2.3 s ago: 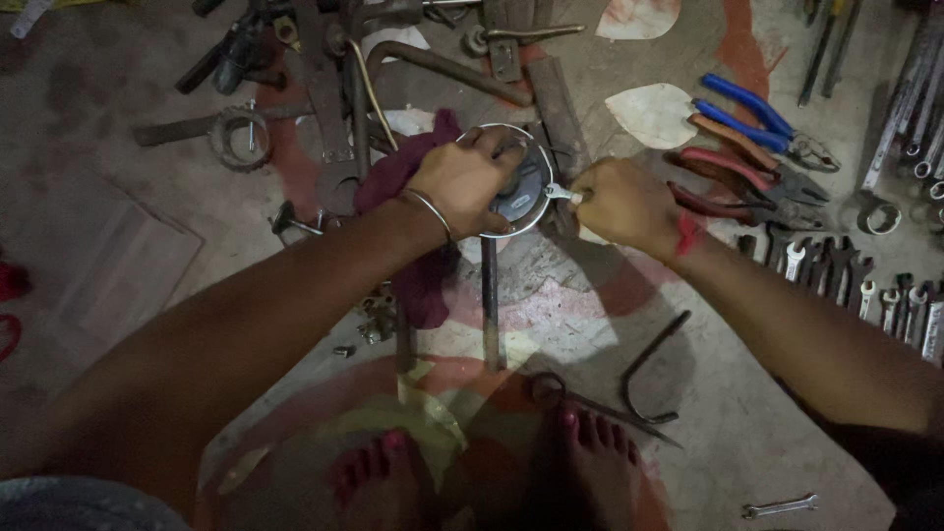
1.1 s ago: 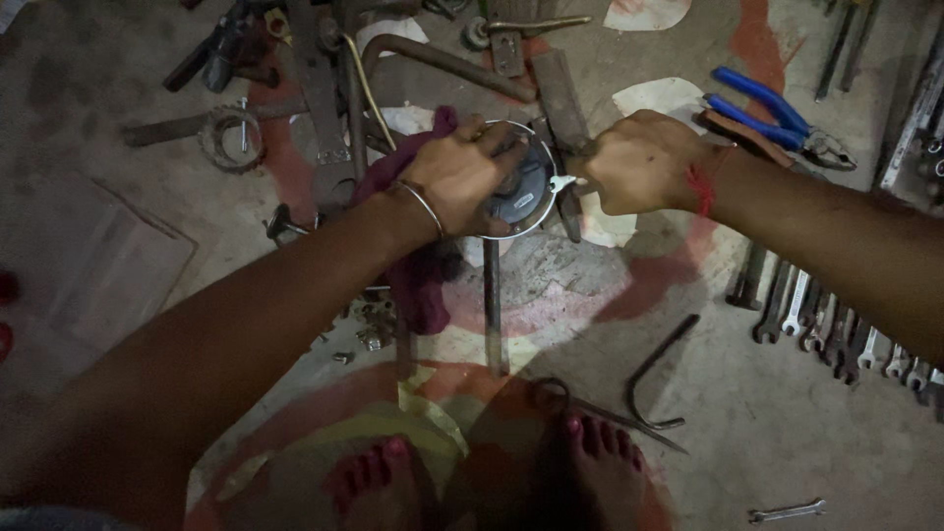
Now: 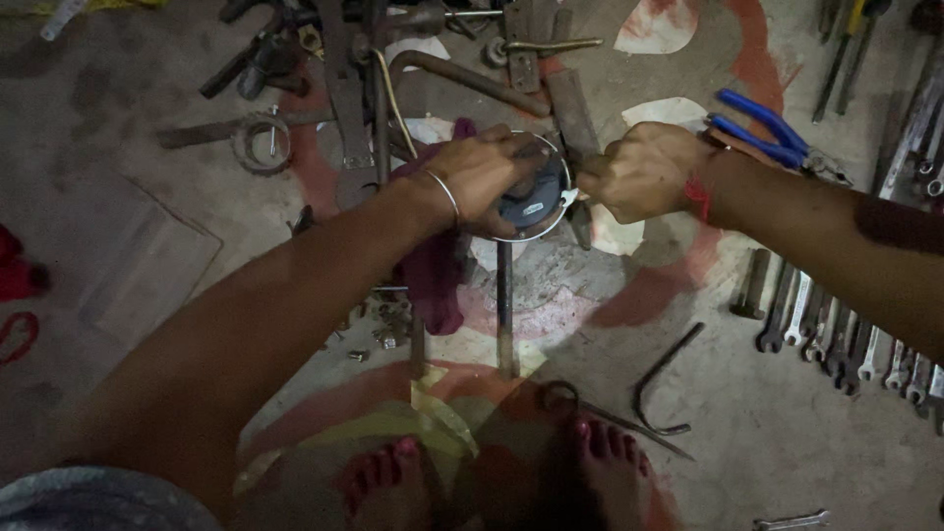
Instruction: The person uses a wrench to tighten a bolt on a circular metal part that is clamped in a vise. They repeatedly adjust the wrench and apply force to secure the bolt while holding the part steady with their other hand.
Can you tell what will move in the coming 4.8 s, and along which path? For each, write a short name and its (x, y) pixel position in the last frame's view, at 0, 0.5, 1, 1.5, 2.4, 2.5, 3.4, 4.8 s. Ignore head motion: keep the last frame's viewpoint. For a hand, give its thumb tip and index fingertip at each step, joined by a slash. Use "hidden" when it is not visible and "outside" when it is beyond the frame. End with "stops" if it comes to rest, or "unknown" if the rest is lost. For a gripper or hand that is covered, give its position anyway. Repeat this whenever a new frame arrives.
small silver open-end wrench: (571, 195) (586, 171) (583, 198) (578, 190) (579, 181) (598, 167) (575, 179) (577, 179)
left hand: (504, 235)/(542, 159) (506, 233)/(535, 152) (520, 228)/(529, 143) (520, 228)/(528, 143) (517, 230)/(528, 142) (518, 225)/(527, 142) (531, 227)/(520, 144) (525, 231)/(514, 142)
right hand: (610, 194)/(606, 179) (624, 173)/(619, 171) (588, 210)/(586, 216) (589, 205)/(594, 203) (605, 192)/(611, 179) (617, 189)/(617, 183) (595, 189)/(606, 185) (597, 199)/(601, 198)

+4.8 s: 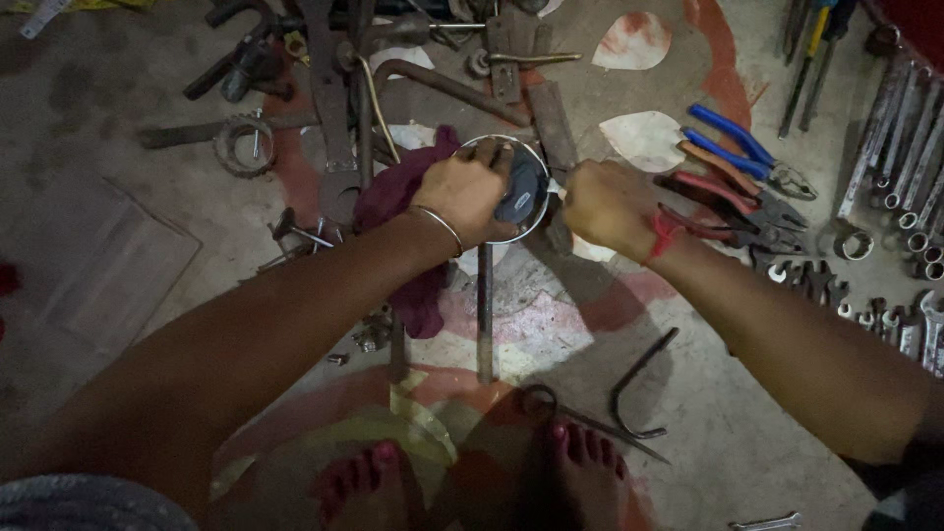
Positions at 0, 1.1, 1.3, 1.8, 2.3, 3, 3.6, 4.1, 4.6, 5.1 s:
left hand: (507, 238)/(497, 152) (509, 226)/(493, 149) (511, 228)/(493, 159) (502, 231)/(510, 152) (517, 230)/(488, 160) (506, 228)/(501, 178) (512, 225)/(488, 156) (507, 230)/(486, 185) (506, 225)/(482, 187) (509, 229)/(482, 196)
right hand: (576, 208)/(580, 208) (574, 202)/(574, 198) (572, 200)/(576, 195) (589, 188)/(594, 185) (578, 199)/(578, 192) (581, 191)/(588, 185) (576, 194)/(578, 188) (579, 182)/(586, 182) (573, 198)/(573, 191) (578, 186)/(584, 183)

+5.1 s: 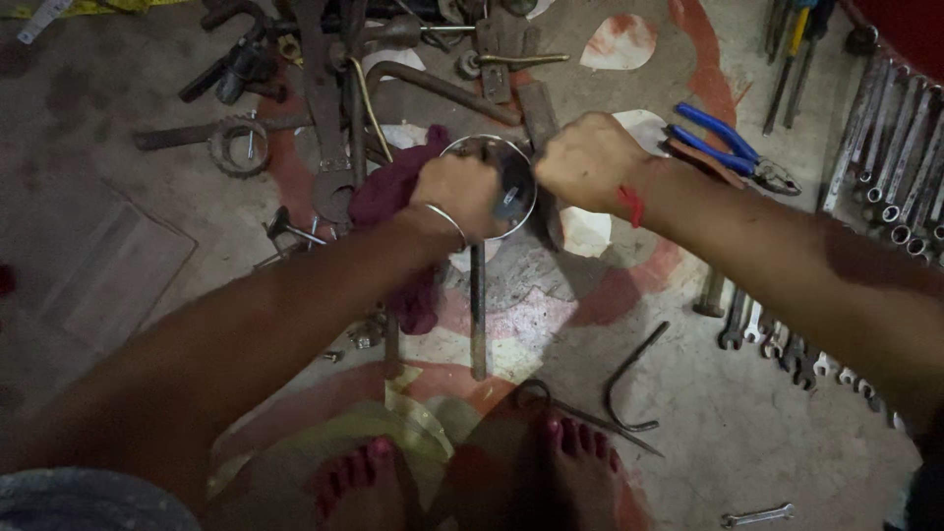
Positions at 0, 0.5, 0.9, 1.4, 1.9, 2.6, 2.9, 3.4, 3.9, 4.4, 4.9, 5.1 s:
small silver open-end wrench: (546, 173) (547, 168) (542, 176) hidden hidden (529, 199) (528, 206) (588, 177) (547, 172) (547, 159) (583, 98) (596, 173)
left hand: (503, 228)/(476, 196) (501, 225)/(476, 194) (502, 227)/(476, 199) (503, 225)/(478, 193) (501, 225)/(476, 188) (469, 235)/(459, 194) (459, 242)/(459, 195) (505, 226)/(475, 154) (495, 228)/(502, 152) (504, 229)/(505, 154) (485, 238)/(512, 166) (483, 238)/(489, 135)
right hand: (570, 185)/(576, 182) (571, 186)/(570, 181) (561, 191)/(569, 182) (563, 193)/(570, 182) (569, 174)/(576, 174) (572, 201)/(570, 191) (571, 205)/(565, 191) (598, 199)/(590, 192) (560, 180)/(553, 174) (571, 163)/(555, 154) (617, 115)/(599, 97) (622, 193)/(606, 183)

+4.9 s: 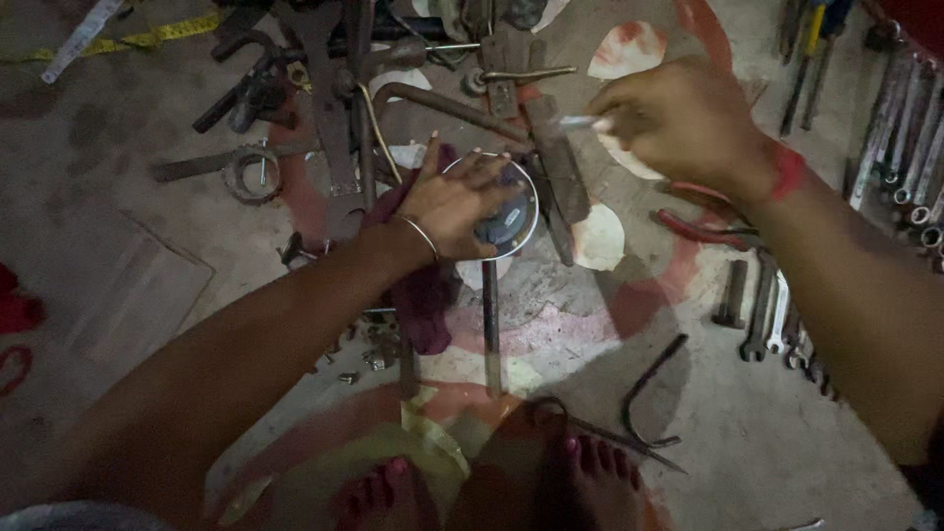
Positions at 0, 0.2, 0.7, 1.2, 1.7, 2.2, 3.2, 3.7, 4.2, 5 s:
small silver open-end wrench: (583, 121) (601, 193) (553, 200) (553, 190) (585, 211) hidden hidden hidden hidden hidden
left hand: (491, 261)/(517, 188) (489, 261)/(491, 160) (487, 254)/(484, 160) (488, 256)/(484, 169) (492, 255)/(492, 165) (491, 247)/(492, 157) (492, 228)/(492, 153) (490, 254)/(485, 166) stops
right hand: (618, 137)/(599, 119) (628, 211)/(612, 201) (568, 215)/(558, 205) (580, 191)/(567, 183) (603, 213)/(595, 203) (538, 207)/(546, 198) (545, 202)/(544, 192) stops

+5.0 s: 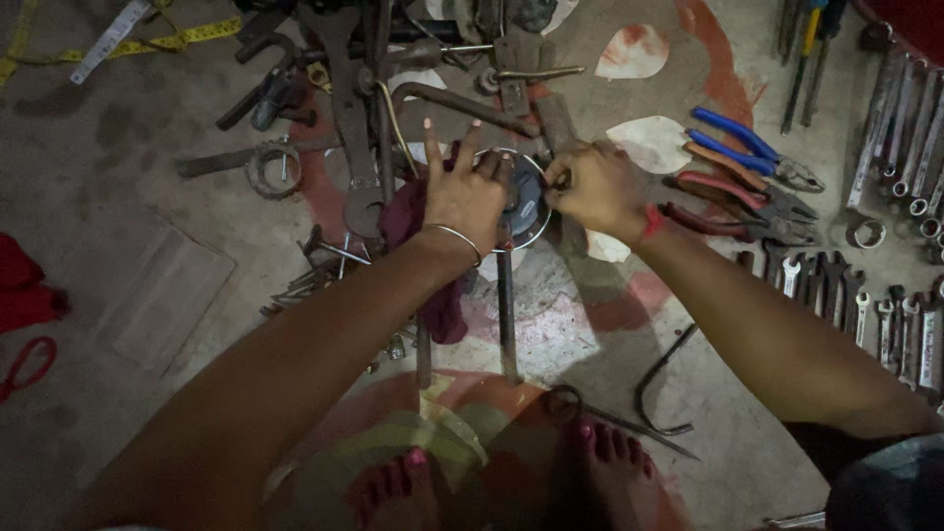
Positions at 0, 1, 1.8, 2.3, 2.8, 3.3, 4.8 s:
left hand: (505, 246)/(501, 155) (501, 244)/(504, 157) (496, 223)/(505, 152) (501, 229)/(504, 154) (502, 247)/(504, 157) (501, 244)/(504, 159) (510, 249)/(493, 151)
right hand: (552, 197)/(551, 181) (556, 199)/(557, 190) (555, 199)/(556, 190) (552, 197)/(551, 187) (557, 200)/(554, 192) (556, 203)/(558, 198) (643, 219)/(633, 201)

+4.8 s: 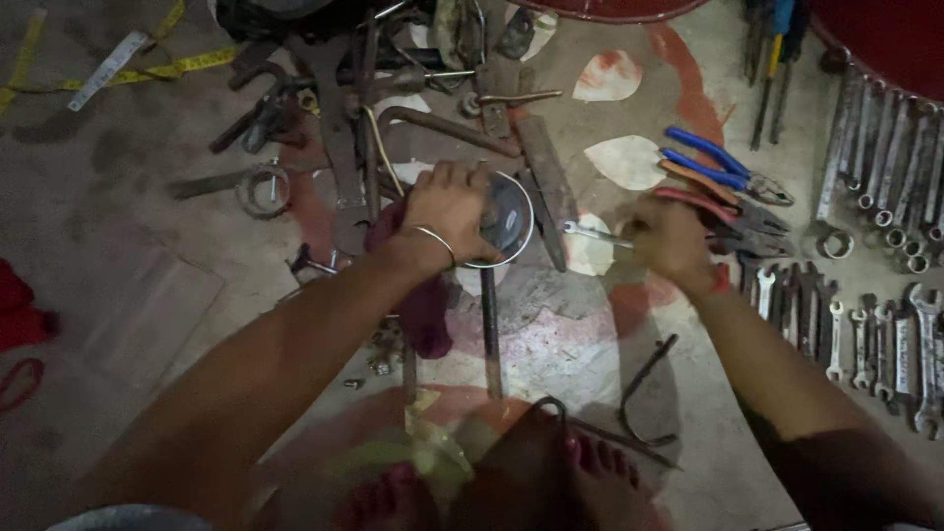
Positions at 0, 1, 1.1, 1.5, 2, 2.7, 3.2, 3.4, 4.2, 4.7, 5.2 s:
small silver open-end wrench: (594, 233) (545, 210) (548, 212) (551, 201) (544, 191) (553, 208) (551, 208) (553, 208) (560, 209) (557, 197) (554, 186)
left hand: (495, 260)/(477, 167) (506, 264)/(515, 177) (510, 264)/(516, 175) (510, 261)/(523, 174) (507, 261)/(518, 163) (509, 262)/(519, 172) (512, 260)/(517, 170) (512, 260)/(516, 173) (508, 266)/(523, 179) stops
right hand: (623, 231)/(613, 214) (568, 235)/(573, 226) (565, 239)/(567, 225) (581, 216)/(564, 194) (583, 185)/(579, 179) (577, 217)/(565, 210) (570, 218)/(563, 210) (575, 228)/(569, 218) (580, 210)/(573, 211) (583, 206)/(564, 187) (600, 186)/(584, 178)

